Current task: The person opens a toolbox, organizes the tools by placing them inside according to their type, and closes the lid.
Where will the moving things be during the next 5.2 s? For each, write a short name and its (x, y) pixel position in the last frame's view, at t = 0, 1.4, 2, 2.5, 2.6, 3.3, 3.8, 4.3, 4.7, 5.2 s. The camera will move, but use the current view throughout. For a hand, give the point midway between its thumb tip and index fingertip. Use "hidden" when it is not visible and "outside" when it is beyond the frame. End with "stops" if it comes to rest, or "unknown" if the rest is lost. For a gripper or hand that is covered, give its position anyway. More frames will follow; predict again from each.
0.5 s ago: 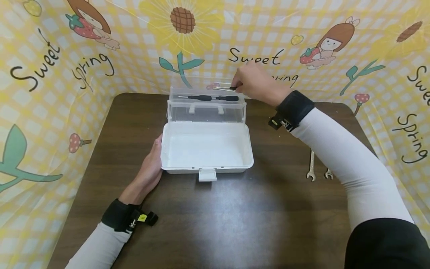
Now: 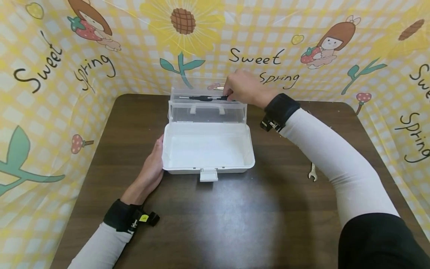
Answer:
right hand: (218, 98) (217, 99) (233, 89) (265, 91) (271, 93) (310, 115) (317, 139) (315, 156) (310, 161) (307, 160)

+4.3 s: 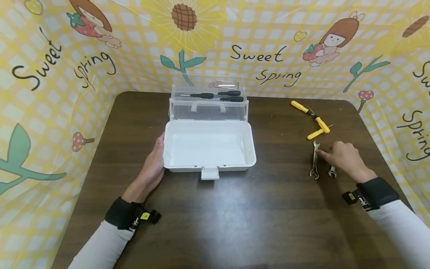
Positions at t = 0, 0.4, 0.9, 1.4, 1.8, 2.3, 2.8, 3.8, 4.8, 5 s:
silver open-end wrench: (315, 160) (315, 160) (314, 160) (317, 161) (319, 163) (323, 162) (325, 163) (305, 135) (236, 129) (228, 133)
right hand: (316, 155) (311, 159) (308, 158) (307, 158) (306, 158) (313, 158) (316, 158) (291, 140) (223, 132) (215, 135)

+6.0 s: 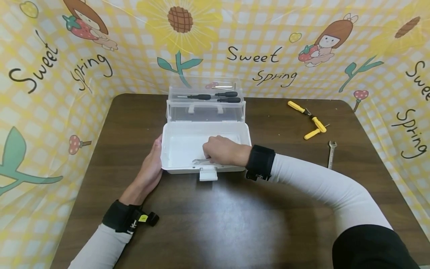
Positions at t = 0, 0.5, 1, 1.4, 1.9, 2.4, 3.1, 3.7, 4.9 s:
right hand: (206, 158) (206, 157) (207, 154) (204, 153) (218, 145) (256, 131) (311, 129) (339, 147) (325, 159)

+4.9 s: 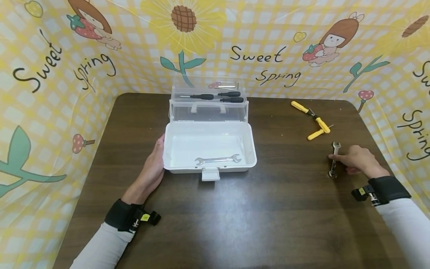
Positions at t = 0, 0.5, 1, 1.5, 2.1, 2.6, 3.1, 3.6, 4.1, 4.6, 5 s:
silver open-end wrench: (334, 160) (335, 160) (339, 161) (346, 162) (347, 159) (344, 150) (330, 142) (307, 139) (273, 140) (236, 143) (225, 144)
right hand: (329, 160) (327, 160) (327, 160) (337, 159) (341, 160) (333, 151) (319, 144) (295, 142) (262, 143) (228, 143) (219, 143)

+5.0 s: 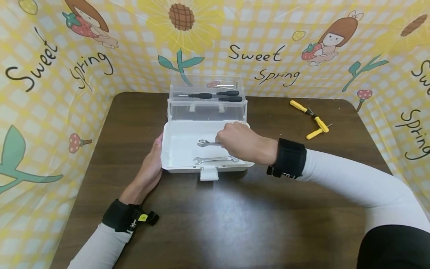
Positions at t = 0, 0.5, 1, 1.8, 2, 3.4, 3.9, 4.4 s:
silver open-end wrench: (223, 144) (219, 151) stops
right hand: (217, 143) (211, 150) (208, 152) (206, 153) (206, 153) (280, 112) (312, 101) (318, 113)

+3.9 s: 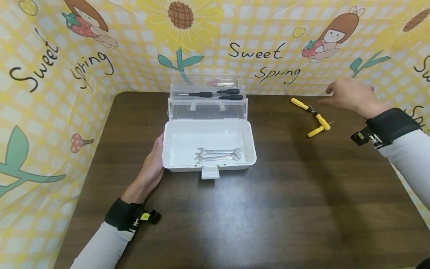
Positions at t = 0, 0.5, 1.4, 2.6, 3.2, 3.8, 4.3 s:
yellow and black screwdriver: (318, 117) (318, 117) (318, 116) (321, 114) (324, 111) (309, 106) (293, 107)
right hand: (313, 99) (319, 110) (311, 120) (318, 117) (319, 114) (303, 110) (287, 111)

